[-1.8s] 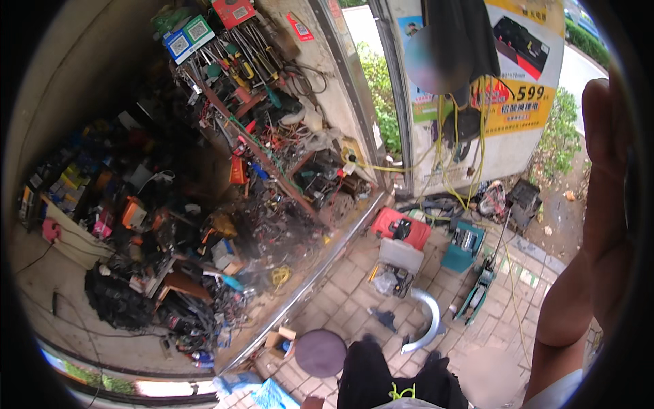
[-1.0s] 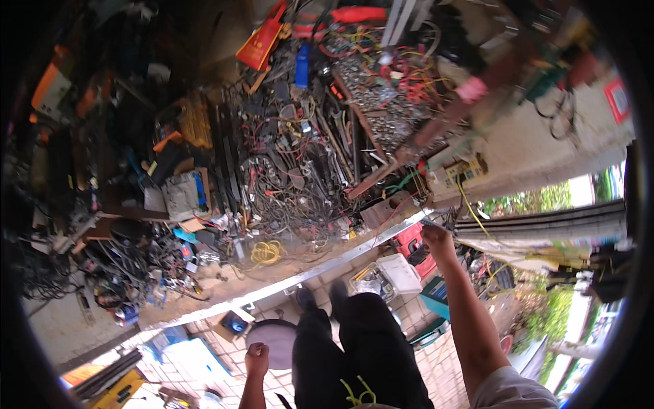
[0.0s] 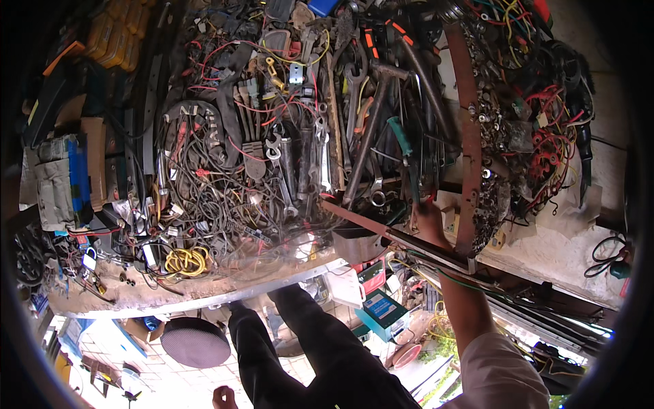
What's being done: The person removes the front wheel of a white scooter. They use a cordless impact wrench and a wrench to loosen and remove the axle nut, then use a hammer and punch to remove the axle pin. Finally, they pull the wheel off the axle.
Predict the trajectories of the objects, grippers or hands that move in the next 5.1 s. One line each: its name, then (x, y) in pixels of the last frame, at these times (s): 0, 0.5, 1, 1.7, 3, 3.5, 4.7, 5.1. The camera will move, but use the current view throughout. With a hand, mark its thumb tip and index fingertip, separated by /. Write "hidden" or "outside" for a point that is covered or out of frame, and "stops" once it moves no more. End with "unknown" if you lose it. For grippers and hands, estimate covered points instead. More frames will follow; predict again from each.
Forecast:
hammer with metal handle: (369, 131) (369, 131) (377, 113) (391, 93) (176, 360) outside outside outside
long green-handled screwdriver: (404, 145) (316, 366) (227, 401) outside outside outside outside outside
left hand: (229, 383)/(228, 380) (304, 350)/(306, 348) (242, 407)/(246, 405) outside outside outside outside outside
right hand: (411, 207)/(415, 214) (329, 356)/(336, 342) (354, 162)/(360, 165) (371, 125)/(374, 126) outside/(201, 380) outside outside outside

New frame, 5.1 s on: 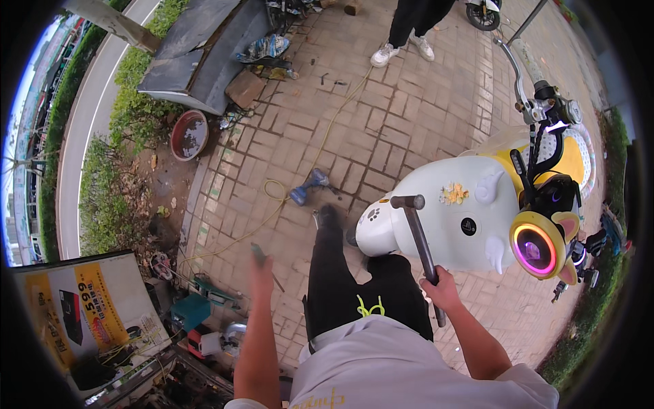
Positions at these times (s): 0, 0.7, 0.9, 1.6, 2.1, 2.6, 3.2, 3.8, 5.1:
hammer with metal handle: (422, 248) (370, 158) (367, 155) (378, 156) (354, 139) (355, 135) (360, 156) (357, 140) (353, 146)
long green-handled screwdriver: (260, 257) (331, 172) (345, 181) (350, 184) stops
left hand: (269, 257)/(261, 256) (336, 171)/(333, 176) (350, 180)/(346, 185) (355, 182)/(351, 188) stops
right hand: (422, 280)/(428, 282) (371, 164)/(379, 168) (369, 160)/(376, 162) (379, 160)/(385, 162) (352, 142)/(351, 138) (350, 139)/(350, 136) (362, 156)/(353, 154) (356, 142)/(356, 138) (351, 147)/(350, 145)

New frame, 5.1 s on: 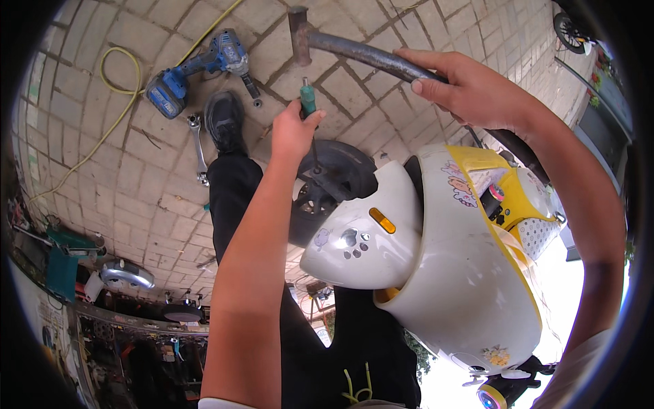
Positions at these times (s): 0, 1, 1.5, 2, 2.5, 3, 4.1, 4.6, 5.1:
hammer with metal handle: (414, 74) (432, 70) (437, 55) (405, 89) (428, 56) (436, 35) (414, 55) (392, 107) (329, 32)
long green-handled screwdriver: (309, 105) (307, 105) (309, 106) (318, 110) (306, 105) (306, 105) (306, 110) (328, 124) (276, 107)
left hand: (323, 115)/(305, 115) (323, 114)/(303, 116) (323, 117)/(304, 116) (330, 118)/(311, 115) (319, 114)/(303, 115) (322, 113)/(304, 116) (321, 119)/(304, 120) (335, 132)/(320, 124) (288, 112)/(280, 107)
right hand: (414, 81)/(394, 51) (428, 78)/(414, 49) (427, 58)/(412, 25) (408, 99)/(394, 87) (420, 62)/(405, 31) (430, 43)/(405, 8) (410, 66)/(390, 42) (415, 123)/(404, 108) (323, 33)/(327, 31)

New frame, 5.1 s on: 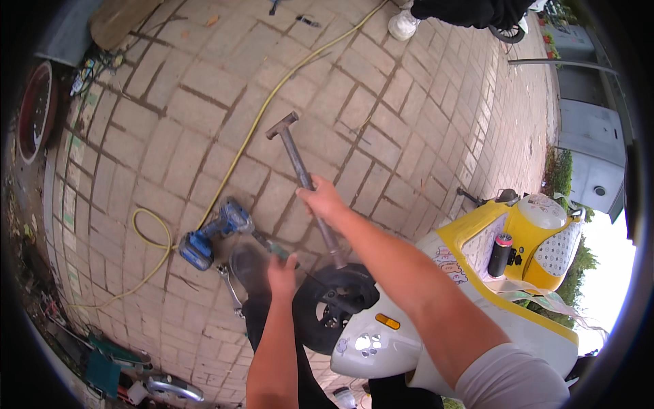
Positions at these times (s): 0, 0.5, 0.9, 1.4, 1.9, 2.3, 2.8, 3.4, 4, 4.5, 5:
hammer with metal handle: (306, 182) (296, 172) stops
long green-handled screwdriver: (283, 255) (266, 237) (267, 230) stops
white and yellow scooter: (475, 307) (475, 307) (455, 316) (479, 335) (484, 330) (493, 328) (477, 315) (481, 311) (480, 321) (461, 334) (492, 333)
left hand: (294, 255)/(288, 251) (279, 251)/(269, 252) (359, 332)/(347, 328) (329, 341)/(334, 348) (335, 333)/(338, 342) (342, 344)/(348, 353) (338, 338)/(341, 347) (337, 330)/(339, 338) (334, 332)/(337, 341) (334, 334)/(339, 345) (339, 334)/(345, 344)
right hand: (298, 190)/(302, 184) (311, 175)/(322, 144) outside (354, 348)/(359, 340) (412, 389)/(414, 386) (419, 394)/(423, 390) (412, 391)/(417, 387) (373, 374)/(383, 360) (401, 385)/(404, 386) (411, 247)/(407, 244) (414, 311)/(412, 309)

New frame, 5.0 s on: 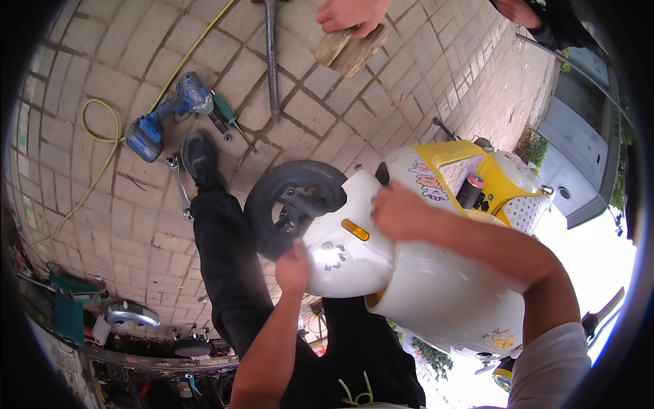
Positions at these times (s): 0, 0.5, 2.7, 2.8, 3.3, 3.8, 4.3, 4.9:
white and yellow scooter: (455, 271) (453, 255) (465, 254) (465, 255) (463, 252) (463, 252) (460, 256) (434, 253)
left hand: (297, 240)/(302, 254) (295, 240)/(299, 254) (306, 258)/(312, 269) (306, 257)/(311, 268) (304, 246)/(306, 260) (302, 243)/(305, 257) (300, 249)/(299, 261) (292, 260)/(291, 257)
right hand: (385, 223)/(382, 221) (379, 311)/(383, 311) (394, 318)/(397, 312) (392, 318)/(396, 313) (388, 317)/(392, 310) (376, 322)/(390, 307) (360, 328)/(370, 315) (295, 307)/(296, 304)

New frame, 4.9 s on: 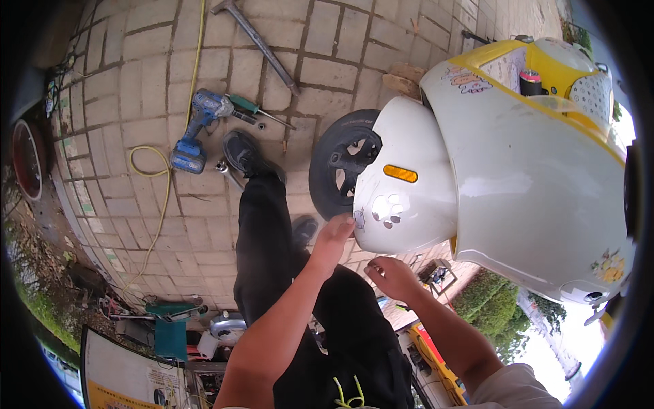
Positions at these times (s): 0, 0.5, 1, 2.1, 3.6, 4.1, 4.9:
hammer with metal handle: (257, 43) (257, 43) (257, 43) (245, 56) (249, 193) (192, 191) (230, 182)
long green-handled screwdriver: (249, 106) (249, 106) (249, 106) (250, 104) (296, 131) (271, 154) (271, 152)
white and yellow scooter: (516, 174) (484, 180) stops
blue cordless impact wrench: (197, 125) (197, 125) (199, 124) (185, 154) stops
left hand: (349, 218)/(352, 217) (290, 236)/(291, 244) (202, 157)/(190, 142) (241, 117)/(246, 105) (282, 136)/(293, 124) (280, 158)/(271, 140) (284, 154)/(274, 141)
right hand: (367, 272)/(371, 269) (322, 251)/(329, 233) (300, 235)/(305, 230) (248, 84)/(255, 75) (241, 198)/(249, 196) (191, 198)/(203, 192) (215, 195)/(222, 195)

